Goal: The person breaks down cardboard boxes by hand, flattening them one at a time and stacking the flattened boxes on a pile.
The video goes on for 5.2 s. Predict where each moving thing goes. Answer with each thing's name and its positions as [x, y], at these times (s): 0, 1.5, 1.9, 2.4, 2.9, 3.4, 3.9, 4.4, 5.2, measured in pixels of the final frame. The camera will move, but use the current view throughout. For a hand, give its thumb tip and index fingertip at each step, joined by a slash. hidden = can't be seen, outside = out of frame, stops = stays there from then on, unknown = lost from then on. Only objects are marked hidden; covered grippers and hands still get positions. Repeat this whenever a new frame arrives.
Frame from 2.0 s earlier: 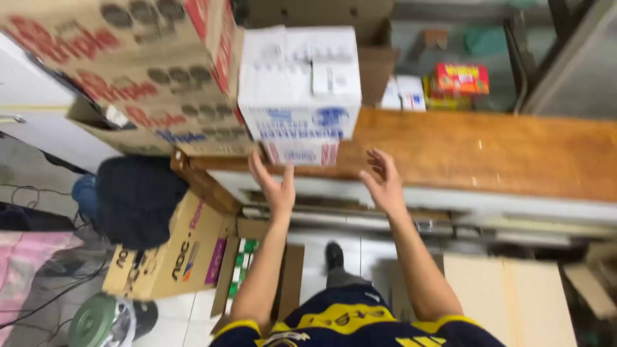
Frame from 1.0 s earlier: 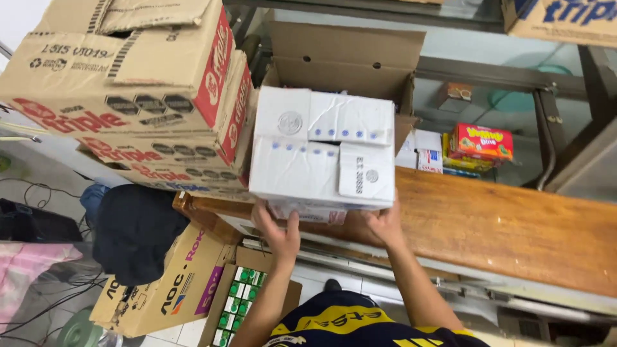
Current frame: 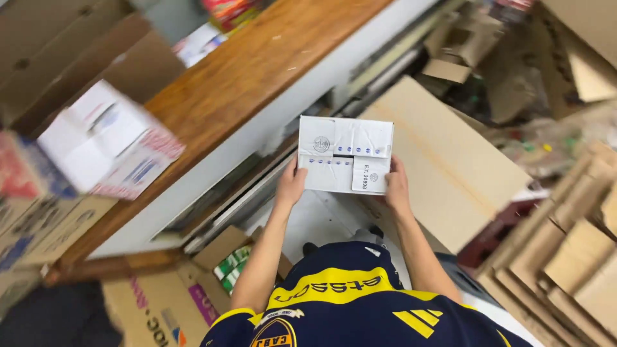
white Guaymallen box with blue print: [345, 155] [437, 156] [454, 149] [438, 143] [436, 142] [440, 142] [455, 154] [541, 203] outside
left hand: [308, 168]/[299, 155] [422, 113]/[415, 127] [426, 90]/[430, 105] [438, 138]/[428, 101] [431, 138]/[435, 100] [429, 89]/[433, 80] [446, 108]/[441, 85] [472, 174]/[469, 169] outside
right hand: [388, 175]/[389, 153] [466, 196]/[469, 187] [507, 189]/[496, 179] [446, 181]/[475, 174] [425, 163]/[478, 166] [417, 188]/[457, 185] [465, 204]/[479, 210] [547, 276]/[545, 272] outside

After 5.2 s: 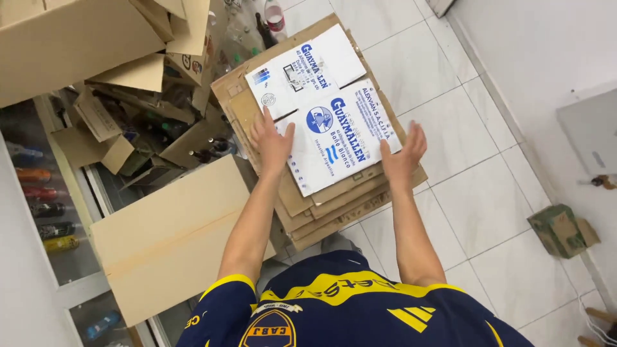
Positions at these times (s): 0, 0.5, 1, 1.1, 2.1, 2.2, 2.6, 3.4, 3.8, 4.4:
white Guaymallen box with blue print: [323, 111] [316, 107] [309, 140] stops
white Vimar box with red pattern: hidden hidden hidden outside outside outside outside outside outside [182, 250]
left hand: [291, 122]/[264, 107] [303, 134]/[280, 119] [249, 253]/[236, 247] [242, 275]/[230, 272] outside outside outside outside outside [180, 258]/[141, 262]
right hand: [382, 141]/[414, 120] [351, 142]/[367, 122] [267, 217]/[284, 213] [250, 240]/[268, 233] outside outside outside outside outside [187, 270]/[194, 229]

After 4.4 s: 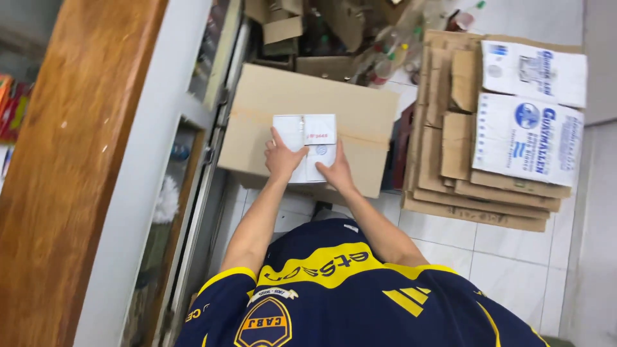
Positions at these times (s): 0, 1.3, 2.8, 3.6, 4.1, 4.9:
white Vimar box with red pattern: [305, 145] [327, 119] [316, 126] [331, 136] [328, 155] [335, 154]
left hand: [308, 149]/[272, 129] [253, 83]/[280, 100] [264, 90]/[271, 92] [296, 77]/[306, 52] [301, 154]/[341, 112] [302, 107]/[322, 118]
right hand: [312, 161]/[338, 135] [390, 152]/[368, 140] [314, 182]/[330, 170] [354, 169]/[361, 162] [362, 176]/[369, 172] [364, 179]/[372, 174]

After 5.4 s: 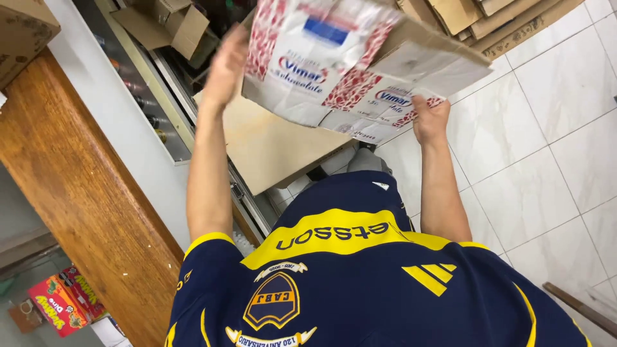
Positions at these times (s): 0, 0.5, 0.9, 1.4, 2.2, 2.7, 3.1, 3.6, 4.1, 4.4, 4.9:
white Vimar box with red pattern: [352, 72] outside outside outside outside stops
left hand: [242, 47]/[245, 27] outside outside outside [395, 75]/[381, 71] [369, 230]/[365, 231] [363, 323]/[361, 323] outside outside outside outside
right hand: [414, 94]/[422, 81] [510, 26]/[521, 12] outside outside [447, 31]/[467, 33] [366, 195]/[379, 179] [328, 302]/[332, 283] outside outside outside outside

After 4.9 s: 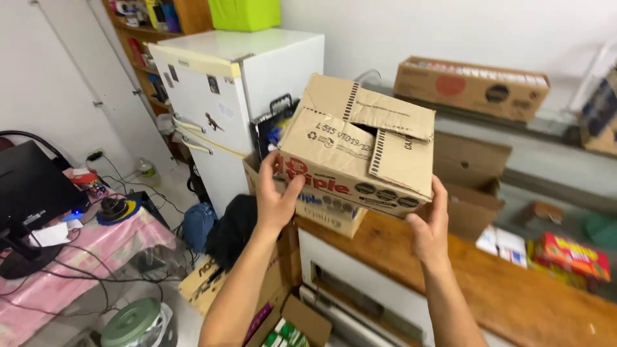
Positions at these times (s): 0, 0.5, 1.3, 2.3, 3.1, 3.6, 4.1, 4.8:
brown Triple box with red print: [359, 145] [447, 339] outside outside outside outside outside outside
left hand: [305, 177]/[281, 150] [378, 330]/[364, 285] outside outside outside outside outside outside
right hand: [404, 214]/[428, 171] outside outside outside outside outside outside outside

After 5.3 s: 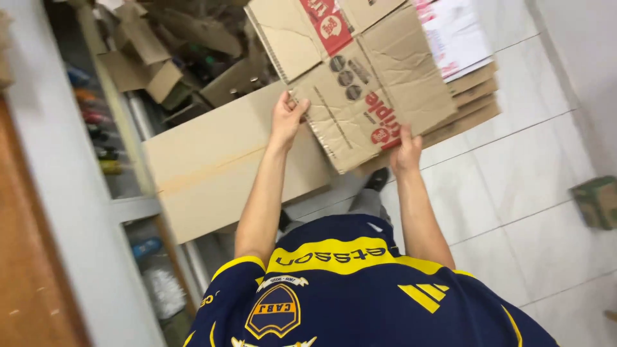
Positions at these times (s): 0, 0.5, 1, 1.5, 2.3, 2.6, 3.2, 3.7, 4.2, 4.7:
brown Triple box with red print: [349, 72] [389, 31] [395, 23] [398, 20] hidden hidden hidden hidden hidden hidden
left hand: [309, 100]/[300, 85] [346, 68]/[326, 58] [347, 64]/[324, 50] [296, 154]/[288, 149] outside outside outside outside outside outside
right hand: [407, 121]/[405, 117] [449, 90]/[468, 75] [438, 83]/[449, 68] [364, 121]/[384, 125] [223, 311]/[230, 296] outside outside outside outside outside/[72, 346]

